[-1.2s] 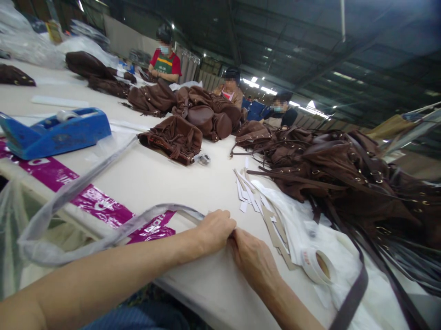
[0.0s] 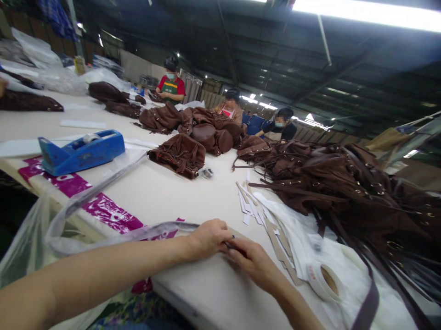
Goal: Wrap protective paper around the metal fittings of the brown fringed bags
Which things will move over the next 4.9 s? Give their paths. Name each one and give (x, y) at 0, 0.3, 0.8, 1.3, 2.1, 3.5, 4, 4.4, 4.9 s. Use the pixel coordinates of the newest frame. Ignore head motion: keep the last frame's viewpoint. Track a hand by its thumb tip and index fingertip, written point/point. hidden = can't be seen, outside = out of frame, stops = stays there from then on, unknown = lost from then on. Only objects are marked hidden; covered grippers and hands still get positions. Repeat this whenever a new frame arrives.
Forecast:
plastic-sleeved bag strap: (169, 226) (171, 224) (168, 226) (167, 230) (164, 224) (167, 227) (170, 226) (175, 223) (226, 233)
left hand: (226, 250)/(227, 246) (227, 250)/(228, 249) (219, 241)/(223, 246) (216, 241)/(221, 243) (215, 237)/(221, 244) (225, 242)/(227, 244) (223, 242)/(221, 243) (225, 238)/(224, 239) (218, 233)/(225, 231)
right hand: (233, 250)/(224, 249) (234, 252)/(232, 254) (231, 251)/(226, 247) (225, 243)/(221, 243) (226, 247)/(226, 249) (226, 245)/(226, 250) (231, 250)/(232, 252) (231, 240)/(230, 241) (231, 239)/(232, 244)

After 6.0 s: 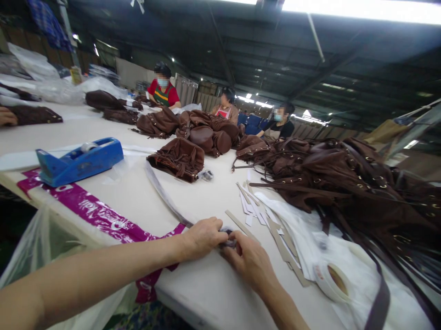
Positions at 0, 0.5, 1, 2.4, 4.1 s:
plastic-sleeved bag strap: (228, 238) (238, 245) (241, 244) (227, 240) (226, 234)
brown fringed bag: (178, 159) (181, 159) (182, 160) (180, 161) (185, 167)
left hand: (219, 241)/(221, 243) (226, 244)/(238, 243) (228, 246)/(236, 243) (220, 243)/(220, 243) (214, 232)/(217, 235)
right hand: (231, 245)/(231, 243) (237, 250)/(241, 254) (248, 257)/(244, 257) (232, 250)/(230, 247) (233, 243)/(227, 236)

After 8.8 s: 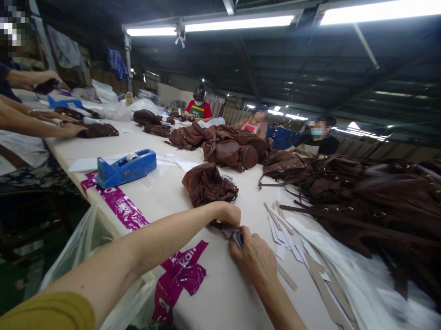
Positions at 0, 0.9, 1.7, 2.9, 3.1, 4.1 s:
plastic-sleeved bag strap: (236, 237) (243, 199) (242, 210) (242, 203) (240, 202) (237, 200)
tan protective paper strip: hidden hidden (336, 271) (318, 267) (310, 262) (248, 218)
left hand: (236, 231)/(236, 230) (243, 199)/(242, 201) (236, 219)/(242, 219) (239, 207)/(237, 212) (239, 206)/(236, 212) (236, 203)/(236, 207)
right hand: (236, 241)/(242, 236) (240, 204)/(247, 190) (250, 205)/(248, 204) (331, 287)/(330, 291) (331, 284)/(327, 286) (252, 222)/(253, 232)

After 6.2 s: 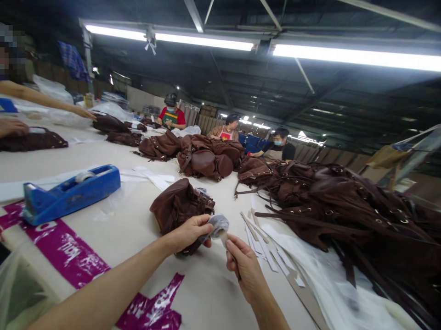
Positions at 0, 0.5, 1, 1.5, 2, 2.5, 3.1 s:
plastic-sleeved bag strap: (218, 225) (225, 232) (227, 235) (227, 237) (225, 235) (225, 234) (218, 243)
tan protective paper strip: (229, 247) (229, 252) (226, 243) (226, 245) (227, 244) (229, 247) (223, 257)
left hand: (216, 227)/(216, 230) (223, 237)/(221, 239) (223, 241)/(222, 244) (224, 245)/(225, 244) (223, 245)/(210, 205) (223, 242)/(220, 234) (219, 245)/(216, 239)
right hand: (227, 240)/(222, 236) (226, 236)/(226, 247) (225, 237)/(222, 242) (224, 242)/(228, 242) (229, 240)/(234, 243) (231, 261)/(229, 240) (230, 272)/(221, 251)

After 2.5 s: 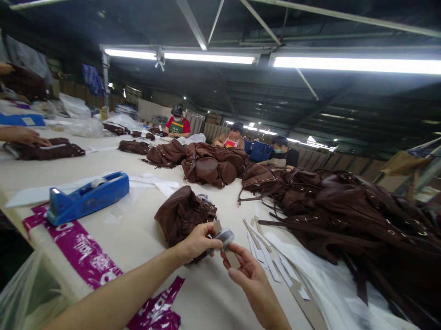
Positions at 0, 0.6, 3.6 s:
plastic-sleeved bag strap: (225, 238) (218, 247) (227, 260)
tan protective paper strip: (228, 251) (223, 261) hidden
right hand: (229, 264)/(229, 244) (229, 277)/(221, 255) (232, 262)/(223, 262)

